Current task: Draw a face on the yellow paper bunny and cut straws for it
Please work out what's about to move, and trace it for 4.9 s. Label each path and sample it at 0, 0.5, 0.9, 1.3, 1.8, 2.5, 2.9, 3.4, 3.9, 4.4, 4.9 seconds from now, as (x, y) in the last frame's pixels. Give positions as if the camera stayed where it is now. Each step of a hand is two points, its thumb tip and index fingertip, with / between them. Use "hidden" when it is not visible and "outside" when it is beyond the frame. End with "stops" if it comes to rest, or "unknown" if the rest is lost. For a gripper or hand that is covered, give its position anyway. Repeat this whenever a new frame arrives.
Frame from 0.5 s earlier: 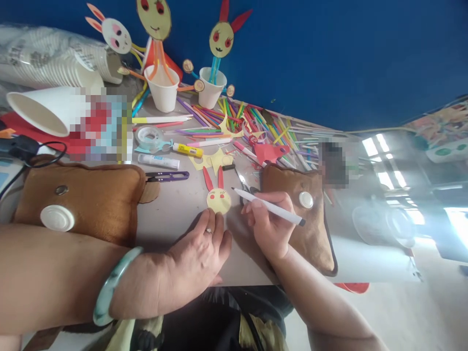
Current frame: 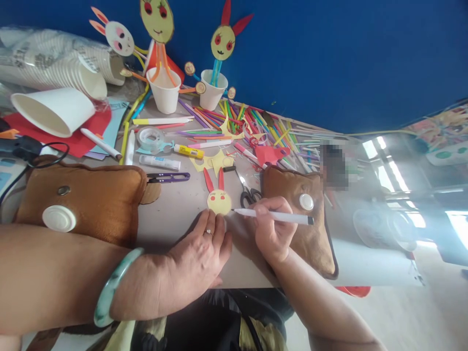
white marker with black end: (273, 215) (273, 214) (274, 213) (268, 208) (267, 209) (263, 207) (253, 210) stops
right hand: (258, 204)/(258, 213) (258, 203)/(257, 212) (259, 201)/(258, 207) (254, 201)/(255, 202) (251, 202)/(253, 206) (246, 203)/(249, 206) (239, 206)/(241, 210) (236, 207)/(239, 211) stops

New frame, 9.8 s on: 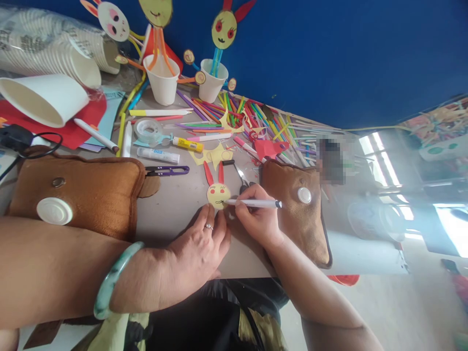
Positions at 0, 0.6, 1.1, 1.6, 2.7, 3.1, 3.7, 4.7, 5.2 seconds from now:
white marker with black end: (253, 203) (252, 202) (251, 206) (247, 206) (277, 201) (282, 200) (277, 199) (264, 203) (255, 204)
right hand: (239, 201)/(242, 205) (238, 199)/(242, 204) (236, 202)/(239, 205) (233, 203)/(236, 206) (262, 190)/(266, 194) (268, 190)/(270, 193) (262, 190)/(266, 193) (249, 195)/(252, 199) (241, 198)/(243, 203)

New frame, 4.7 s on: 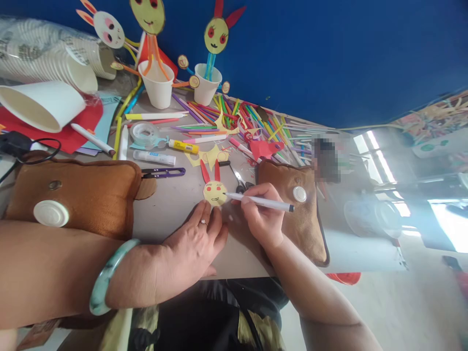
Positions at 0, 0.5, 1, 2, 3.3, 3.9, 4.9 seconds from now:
white marker with black end: (259, 202) (250, 203) (254, 194) (236, 153) (237, 255) (241, 253) (245, 200)
black marker cap: (224, 164) (224, 164) (224, 164) (226, 164) (223, 252) stops
left hand: (216, 268)/(225, 221) (215, 266)/(224, 220) (217, 265)/(224, 221) (215, 267)/(220, 226) (221, 252)/(214, 233) (211, 242)/(211, 231) (214, 248)/(213, 231)
right hand: (244, 194)/(247, 198) (236, 198)/(238, 203) (247, 193)/(247, 180) (232, 168)/(225, 162) (225, 263)/(218, 259) (226, 266)/(224, 257) (235, 195)/(237, 196)

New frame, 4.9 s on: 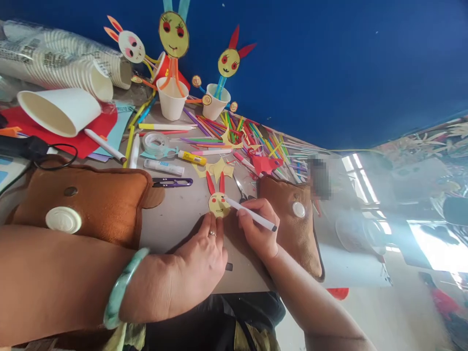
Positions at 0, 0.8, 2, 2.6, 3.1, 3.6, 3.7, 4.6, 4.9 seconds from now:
right hand: (240, 208)/(242, 209) (237, 207)/(233, 205) (240, 205)/(239, 207) stops

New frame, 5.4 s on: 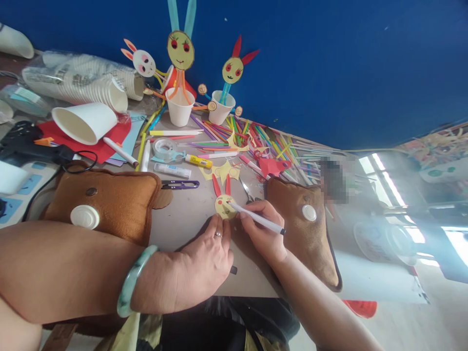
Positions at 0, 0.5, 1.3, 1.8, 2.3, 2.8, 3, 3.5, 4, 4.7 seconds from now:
white marker with black end: (257, 216) (258, 217) (246, 223) (244, 223) (242, 223) (242, 223) (242, 223) (244, 223) (248, 224) (253, 224)
right hand: (243, 211)/(244, 212) (243, 210)/(245, 211) (233, 215)/(236, 214) (231, 217)/(231, 214) (229, 216)/(229, 214) (229, 216)/(230, 214) (229, 215)/(229, 214) (230, 214)/(230, 213) (234, 214)/(236, 214) (239, 213)/(241, 215)

